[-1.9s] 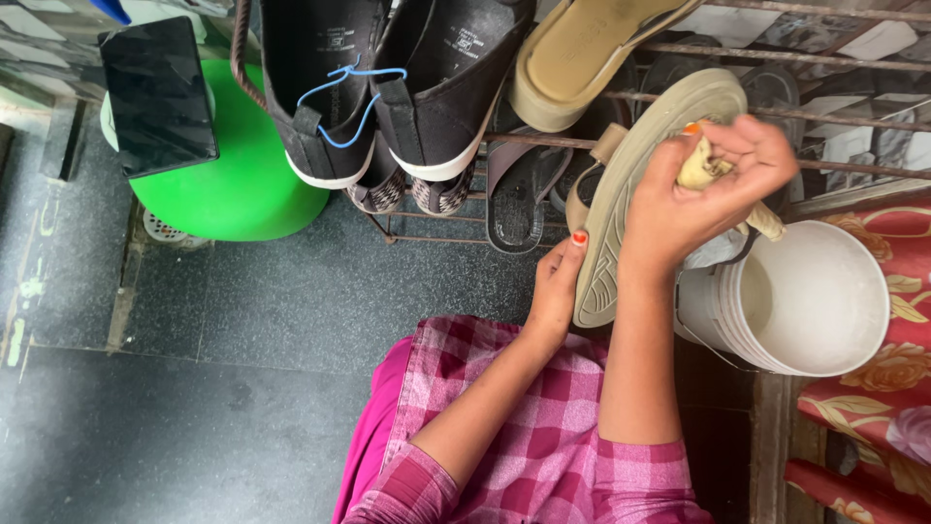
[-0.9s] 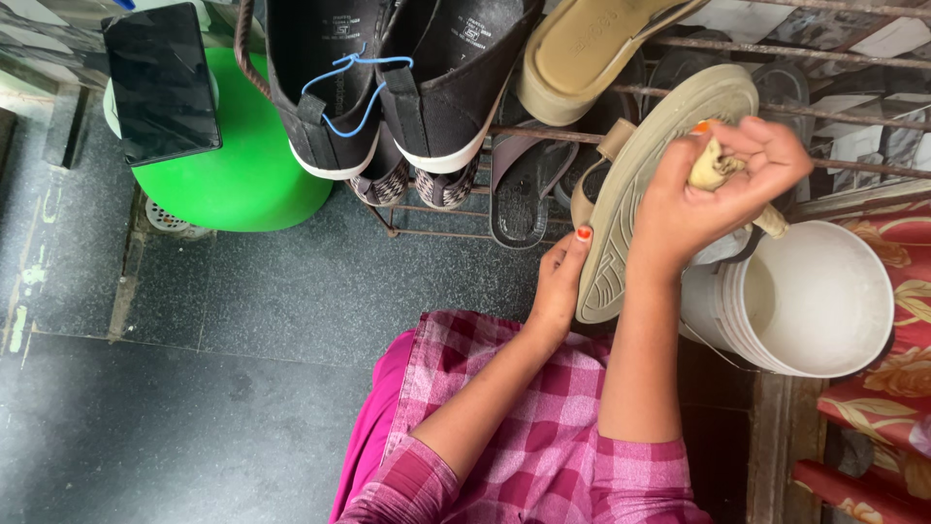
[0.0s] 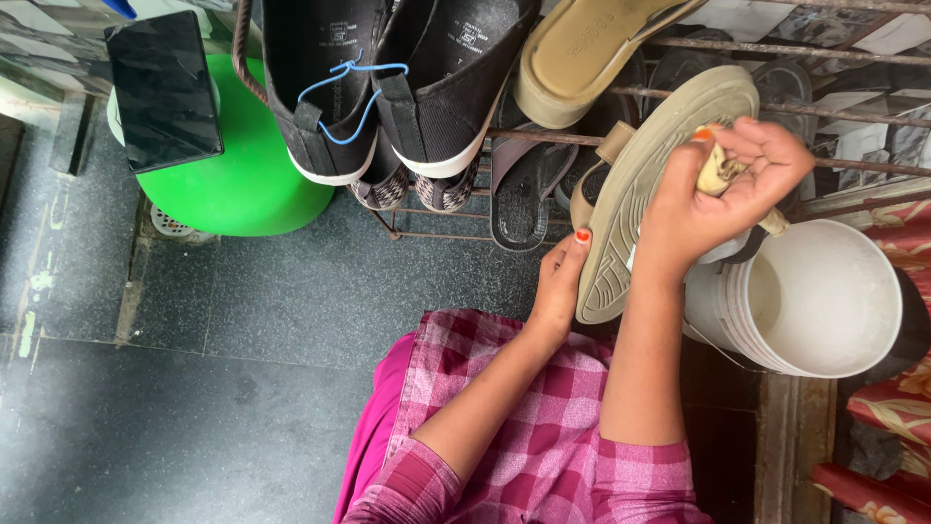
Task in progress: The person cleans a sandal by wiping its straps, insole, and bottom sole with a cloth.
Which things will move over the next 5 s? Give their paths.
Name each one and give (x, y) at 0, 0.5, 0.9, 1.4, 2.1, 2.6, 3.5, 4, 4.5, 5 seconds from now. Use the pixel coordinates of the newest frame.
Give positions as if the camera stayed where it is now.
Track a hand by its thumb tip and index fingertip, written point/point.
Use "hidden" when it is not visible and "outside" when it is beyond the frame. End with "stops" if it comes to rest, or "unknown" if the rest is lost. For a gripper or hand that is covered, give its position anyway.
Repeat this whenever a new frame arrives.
beige sandal: (646, 178) (644, 181) (642, 181) (647, 181) (627, 182) (627, 182) (628, 180) (633, 180) (641, 189) (643, 193)
yellow and pale blue cloth: (717, 175) (708, 175) (706, 173) (712, 180) (689, 183) (692, 178) (696, 171) (700, 167) (686, 211) (703, 247)
right hand: (703, 148)/(743, 132) (692, 149)/(727, 133) (689, 146)/(718, 132) (699, 156)/(734, 144) (675, 157)/(700, 152) (677, 150)/(733, 142) (681, 146)/(742, 126) (687, 137)/(726, 123) (685, 168)/(719, 154) (731, 189)/(763, 167)

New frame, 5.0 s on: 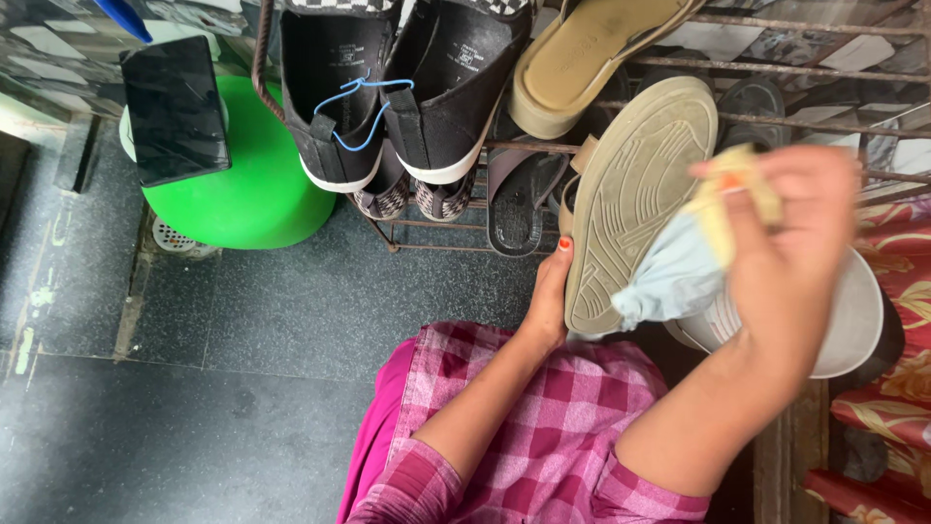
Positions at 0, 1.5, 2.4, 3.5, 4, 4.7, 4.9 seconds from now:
yellow and pale blue cloth: (692, 245) (703, 185) (697, 174) (696, 183) (691, 191) (702, 175) (692, 190)
right hand: (717, 190)/(745, 169) (697, 158)/(707, 139) (682, 148)/(713, 144) (686, 157)/(723, 150) (677, 164)/(712, 153) (690, 147)/(729, 137) (679, 159)/(713, 153)

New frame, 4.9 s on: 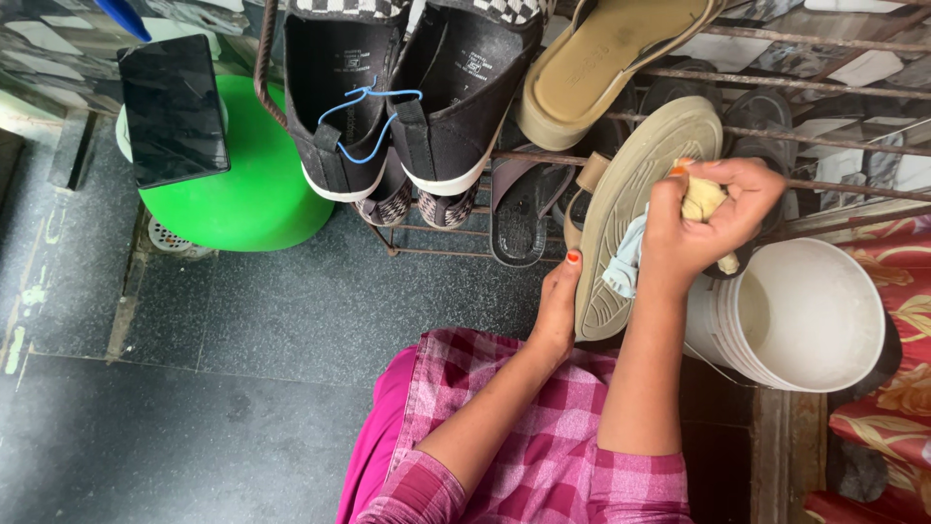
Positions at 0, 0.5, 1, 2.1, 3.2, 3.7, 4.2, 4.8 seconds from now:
yellow and pale blue cloth: (700, 204) (707, 197) (706, 197) (707, 175) (705, 180) (703, 177) stops
right hand: (686, 172)/(722, 168) (697, 173)/(732, 172) (697, 164)/(731, 163) (700, 142)/(715, 141) (692, 152)/(710, 144) (691, 152)/(712, 138) (701, 149)/(738, 141) (693, 141)/(713, 135)

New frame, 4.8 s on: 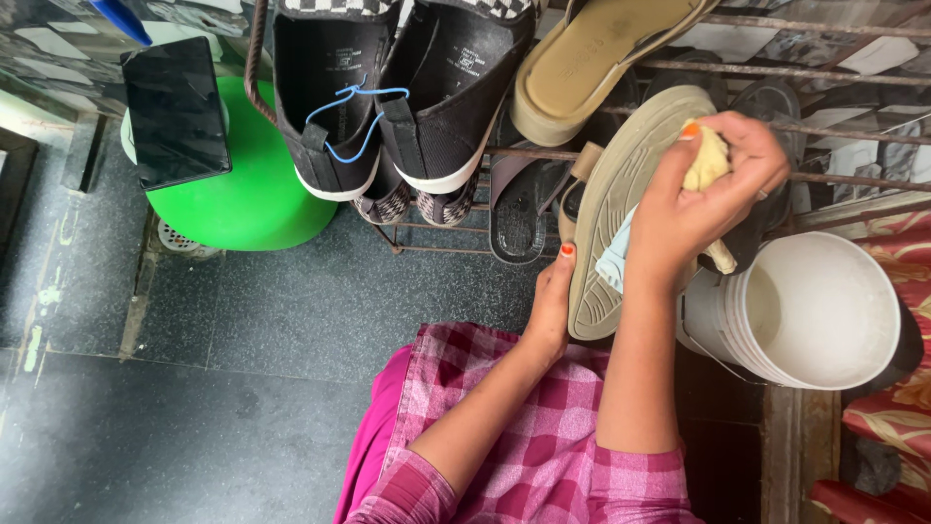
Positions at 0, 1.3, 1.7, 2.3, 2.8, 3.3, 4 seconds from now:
yellow and pale blue cloth: (704, 169) (701, 174) (669, 231) (666, 242) (663, 242) (660, 239) (676, 238)
right hand: (691, 138)/(711, 132) (687, 150)/(707, 144) (695, 165)/(711, 148) (702, 180)/(703, 160) (710, 161)/(743, 153) (697, 160)/(720, 156) (715, 162)/(723, 141)

